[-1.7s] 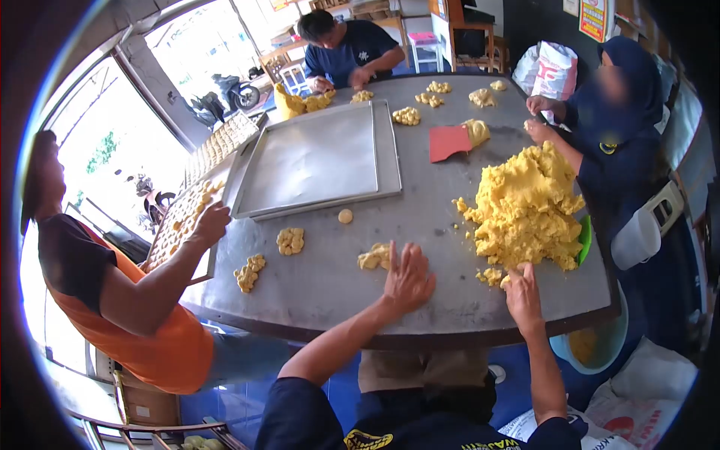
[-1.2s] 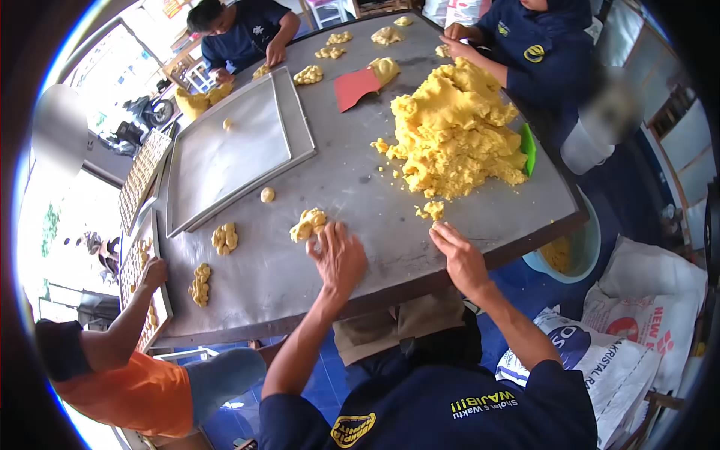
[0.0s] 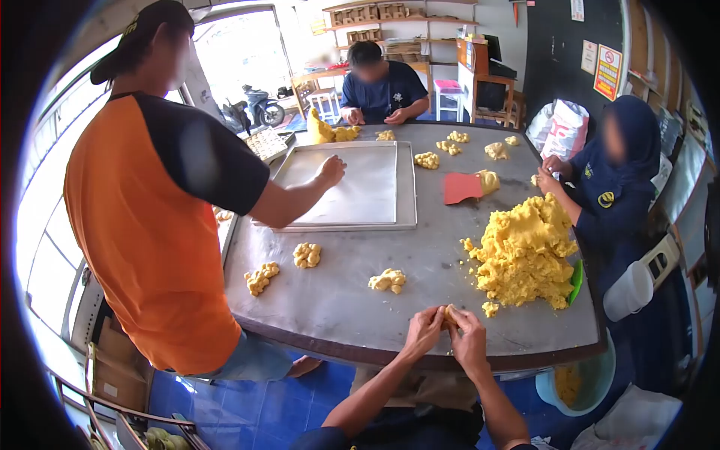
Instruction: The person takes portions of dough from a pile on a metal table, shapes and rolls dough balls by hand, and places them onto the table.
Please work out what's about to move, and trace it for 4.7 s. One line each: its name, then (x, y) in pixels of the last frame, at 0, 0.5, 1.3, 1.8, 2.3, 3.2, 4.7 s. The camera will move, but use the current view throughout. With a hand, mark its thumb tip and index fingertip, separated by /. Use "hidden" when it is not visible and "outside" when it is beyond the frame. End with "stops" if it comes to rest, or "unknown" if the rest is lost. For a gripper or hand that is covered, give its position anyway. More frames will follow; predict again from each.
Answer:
pale dough ball 1: (446, 316) (444, 307) (425, 324) (427, 325) (427, 322) hidden (400, 325)
left hand: (442, 310)/(447, 308) (438, 310)/(438, 302) (434, 325)/(429, 316) (440, 329)/(436, 317) (439, 326)/(433, 316) (401, 300)/(411, 313) (403, 330)/(403, 320)
right hand: (451, 323)/(452, 306) (444, 319)/(441, 302) (429, 325)/(423, 316) (427, 324)/(433, 306) (440, 313)/(439, 298) (492, 315)/(493, 307) (492, 319)/(493, 309)

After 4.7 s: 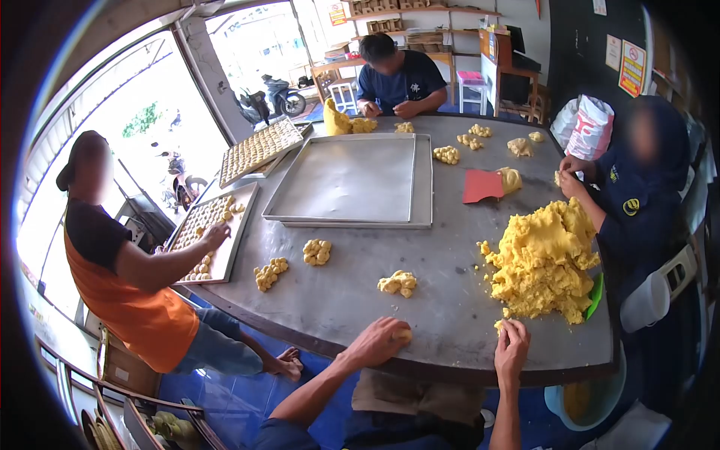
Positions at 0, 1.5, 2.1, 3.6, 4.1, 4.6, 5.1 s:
pale dough ball 1: (404, 335) (369, 169) stops
pale dough ball 2: hidden hidden hidden (421, 323) (404, 316) (442, 324) (427, 330)
lump of yellow filling: hidden hidden hidden (499, 320) (501, 340) (463, 330) hidden
left hand: (408, 339)/(409, 327) (385, 285)/(389, 279) (430, 330)/(417, 323) (419, 320)/(417, 315) (408, 312)/(404, 311) (445, 322)/(444, 315) (436, 335)/(430, 332)
right hand: (503, 332)/(505, 322) (513, 316)/(518, 287) (505, 314)/(511, 298) (502, 327)/(499, 313) (509, 354)/(507, 335) (464, 340)/(465, 322) (441, 337)/(440, 324)

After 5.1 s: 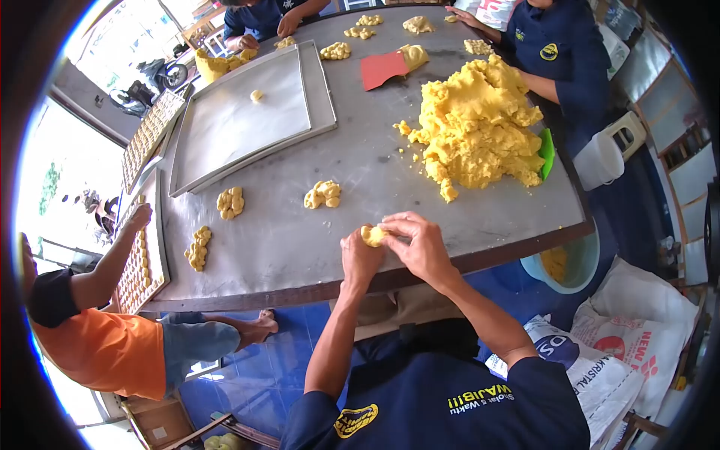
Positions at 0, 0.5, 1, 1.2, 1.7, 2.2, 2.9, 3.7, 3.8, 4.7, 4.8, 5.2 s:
pale dough ball 2: (372, 235) (383, 245) (361, 226) (354, 236) (358, 234) (359, 237) (245, 115) stops
left hand: (382, 237)/(375, 236) (401, 244)/(388, 233) (366, 220)/(374, 223) (358, 230)/(366, 226) (358, 226)/(357, 218) (356, 194)/(352, 186) (310, 207)/(308, 194) (296, 174)/(306, 177) (299, 172)/(307, 173) (267, 223)/(263, 210) (273, 219)/(267, 206) (374, 236)/(365, 229)
right hand: (386, 239)/(380, 224) (378, 241)/(373, 209) (437, 190)/(433, 170) (458, 206)/(460, 182) (454, 186)/(464, 165) (454, 198)/(465, 169) (461, 212)/(465, 186) (462, 208)/(461, 181) (465, 213)/(463, 186) (475, 203)/(478, 181) (474, 201)/(476, 181) (464, 201)/(462, 184)

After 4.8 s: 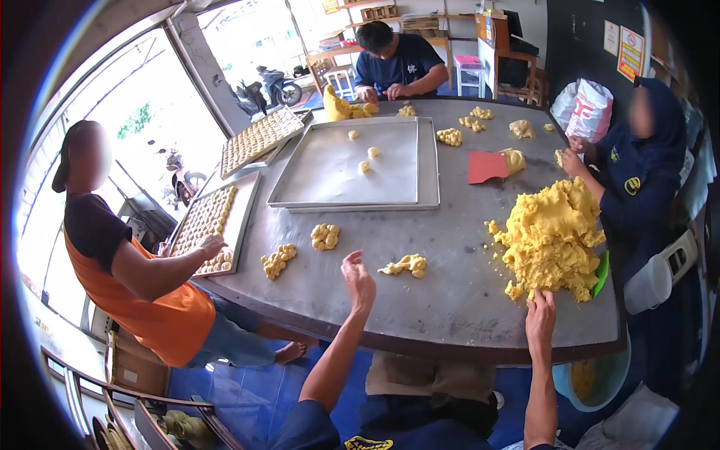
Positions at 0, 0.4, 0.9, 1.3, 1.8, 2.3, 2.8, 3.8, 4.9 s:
pale dough ball 3: hidden hidden hidden hidden (426, 303) (440, 308) (446, 316) (424, 310) (367, 144)
lump of yellow filling: hidden hidden (530, 305) (522, 308) (510, 312) hidden hidden hidden hidden
left hand: (363, 266)/(361, 254) (444, 311)/(438, 303) (454, 283)/(452, 271) (447, 280)/(445, 272) (439, 295)/(436, 291) (451, 311)/(450, 305) (461, 319)/(460, 309) (439, 303)/(439, 300) (394, 270)/(393, 258)
right hand: (531, 304)/(538, 287) (523, 302)/(526, 287) (532, 316)/(538, 297) (537, 313)/(534, 298) (509, 326)/(511, 308) (456, 316)/(452, 303) (459, 309)/(461, 292) (529, 294)/(530, 282) (521, 303)/(525, 287)

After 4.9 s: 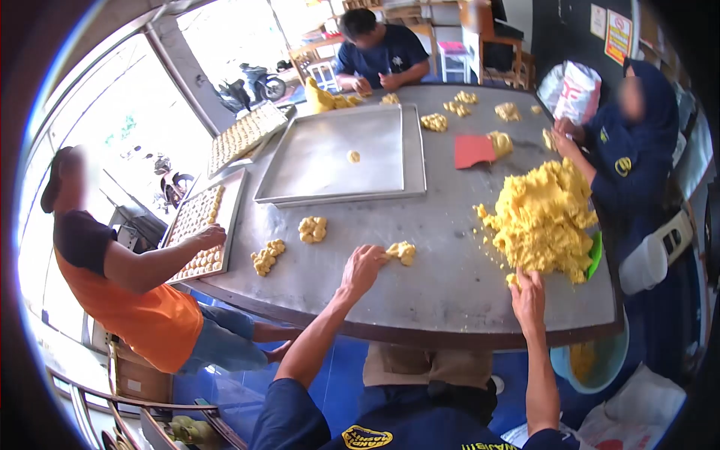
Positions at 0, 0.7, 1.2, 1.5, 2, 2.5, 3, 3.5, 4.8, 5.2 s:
pale dough ball 4: hidden hidden hidden hidden (430, 292) (437, 292) (438, 291) (449, 299) hidden hidden
lump of yellow filling: hidden hidden hidden hidden hidden (508, 300) (467, 318) hidden hidden hidden
left hand: (383, 259)/(382, 247) (382, 243)/(382, 245) (393, 287)/(395, 266) (450, 290)/(440, 277) (455, 266)/(451, 254) (436, 274)/(434, 262) (433, 285)/(435, 281) (454, 304)/(448, 295) (454, 311)/(450, 299) (439, 283)/(438, 298)
right hand: (514, 287)/(517, 271) (517, 284)/(518, 270) (520, 282)/(519, 271) (530, 281)/(527, 271) (520, 284)/(517, 274) (513, 310)/(507, 298) (474, 330)/(466, 317) (455, 305)/(450, 295) (445, 302)/(449, 281) (507, 283)/(506, 269)

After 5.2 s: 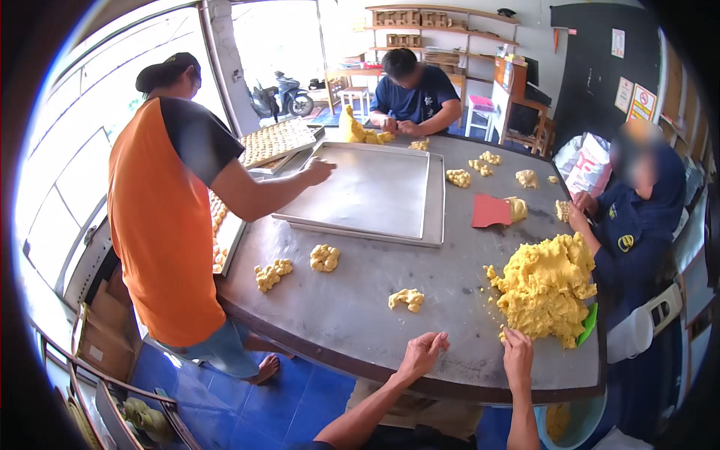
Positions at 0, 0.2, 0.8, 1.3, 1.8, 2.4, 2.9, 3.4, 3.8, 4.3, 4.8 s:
pale dough ball 4: hidden hidden hidden (418, 343) (404, 331) (400, 209) (400, 209) (400, 209) hidden hidden hidden
lump of yellow filling: (503, 335) (505, 342) (508, 345) (507, 344) (508, 341) (521, 342) (519, 338) (518, 344) (516, 342) (508, 341) hidden
left hand: (445, 334)/(441, 347) (439, 332)/(438, 344) (438, 340)/(437, 334) (432, 308)/(425, 308) (408, 337)/(407, 321) (397, 288)/(398, 286) (410, 302)/(413, 295) (422, 342)/(421, 331) (456, 320)/(452, 305) (444, 317)/(445, 308) (421, 341)/(421, 334)
right hand: (505, 341)/(507, 329) (509, 348)/(510, 337) (511, 354)/(512, 342) (504, 354)/(511, 340) (501, 351)/(511, 340) (520, 348)/(525, 335) (521, 344)/(527, 328) (519, 353)/(524, 339) (509, 350)/(514, 336) (510, 351)/(511, 334) (518, 355)/(524, 337)

